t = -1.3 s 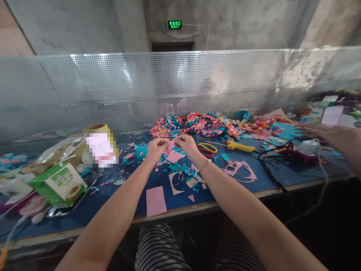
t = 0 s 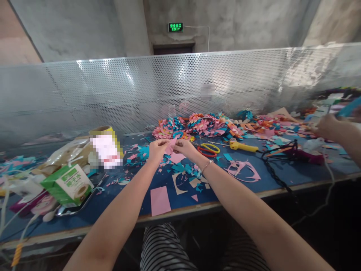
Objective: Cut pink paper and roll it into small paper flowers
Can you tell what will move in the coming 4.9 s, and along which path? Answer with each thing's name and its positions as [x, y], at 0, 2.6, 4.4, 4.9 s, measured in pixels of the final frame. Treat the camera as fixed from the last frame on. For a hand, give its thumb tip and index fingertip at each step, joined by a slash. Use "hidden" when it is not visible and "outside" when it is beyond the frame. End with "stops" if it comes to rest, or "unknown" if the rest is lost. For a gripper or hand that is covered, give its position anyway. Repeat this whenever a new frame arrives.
scissors with red and yellow handles: [206, 150] hidden [181, 146] [180, 147]
small folded pink paper: [170, 146] [168, 140] [163, 135] [163, 135]
left hand: [170, 143]/[171, 141] [170, 142]/[168, 142] [165, 137]/[164, 138] [163, 136]/[163, 138]

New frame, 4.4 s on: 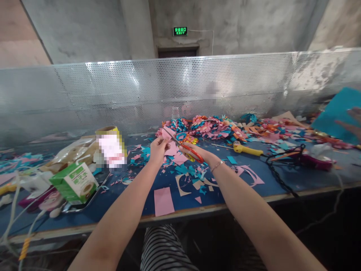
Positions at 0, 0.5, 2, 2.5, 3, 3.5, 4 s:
scissors with red and yellow handles: [185, 148] [184, 149] hidden [183, 149] [189, 140] [198, 153] [208, 154]
small folded pink paper: [168, 136] [168, 136] [169, 138] [171, 139] [171, 143] [171, 145] [175, 146]
left hand: [169, 138]/[169, 139] [167, 137]/[168, 138] [171, 139]/[169, 143] [173, 140]/[171, 144] [174, 140]/[173, 142] [172, 143]/[170, 141] [178, 148]/[176, 148]

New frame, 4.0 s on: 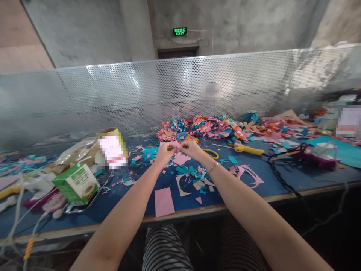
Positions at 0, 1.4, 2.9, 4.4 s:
scissors with red and yellow handles: [208, 154] [208, 154] [208, 154] [182, 147]
small folded pink paper: [175, 146] [177, 145] [176, 147] [169, 140]
left hand: [178, 149]/[176, 149] [178, 148]/[178, 143] [177, 145]/[176, 145] [168, 139]/[167, 142]
right hand: [179, 149]/[182, 151] [181, 146]/[179, 143] [179, 145]/[180, 147] [176, 149]/[181, 151]

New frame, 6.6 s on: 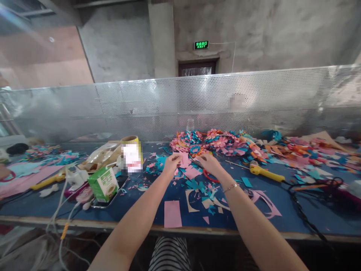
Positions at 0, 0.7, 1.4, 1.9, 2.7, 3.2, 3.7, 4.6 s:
small folded pink paper: [178, 160] [187, 162] [190, 168] [190, 163] [193, 160] [194, 163] stops
left hand: [183, 157]/[182, 157] [188, 161]/[185, 163] [192, 165]/[192, 168] [188, 159]/[188, 160] [193, 162]/[194, 158] [192, 159]/[191, 158] [190, 156]/[190, 159] [193, 159]/[191, 160]
right hand: [198, 159]/[200, 162] [188, 163]/[191, 166] [191, 167]/[193, 171] [193, 164]/[194, 165] [195, 160]/[194, 159] [198, 160]/[196, 158] [199, 161]/[192, 159] [195, 160]/[195, 159]

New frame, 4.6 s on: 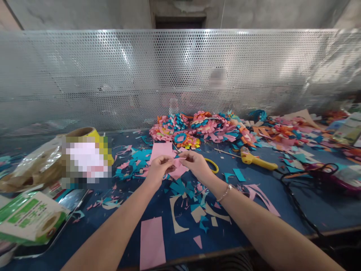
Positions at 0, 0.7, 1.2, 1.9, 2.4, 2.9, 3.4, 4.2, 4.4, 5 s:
left hand: [177, 160]/[174, 160] [182, 167]/[176, 166] [183, 171]/[178, 170] [186, 171]/[182, 171] [184, 172]/[182, 173] [184, 173]/[180, 170] [183, 164]/[181, 171] [180, 164]/[180, 167] [177, 163]/[178, 167] [173, 158]/[175, 154]
right hand: [180, 160]/[179, 157] [180, 159]/[179, 155] [180, 159]/[181, 158] [181, 158]/[183, 158] [181, 157]/[183, 159] [182, 156]/[184, 159] [181, 156]/[182, 159] [184, 155]/[186, 157] [190, 149]/[193, 151] [179, 159]/[183, 156]

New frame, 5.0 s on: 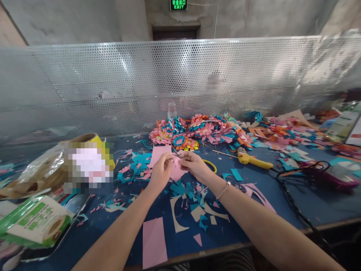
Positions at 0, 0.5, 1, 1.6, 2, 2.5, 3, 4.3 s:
scissors with red and yellow handles: [200, 166] [195, 167] [191, 164] [183, 162] [183, 166] stops
small folded pink paper: [176, 164] [172, 163] [170, 163] [164, 158] [163, 158] [163, 156] stops
left hand: [173, 160]/[174, 156] [175, 161]/[172, 165] [174, 162]/[169, 163] [165, 159]/[160, 157] [162, 156]/[157, 156] [165, 155]/[161, 153] [166, 156]/[161, 157] [167, 156]/[162, 157]
right hand: [179, 162]/[182, 158] [189, 162]/[188, 157] [195, 170]/[197, 161] [180, 168]/[183, 160] [179, 169]/[177, 166] [178, 171]/[174, 169] [179, 171]/[175, 169] [178, 171]/[180, 171]

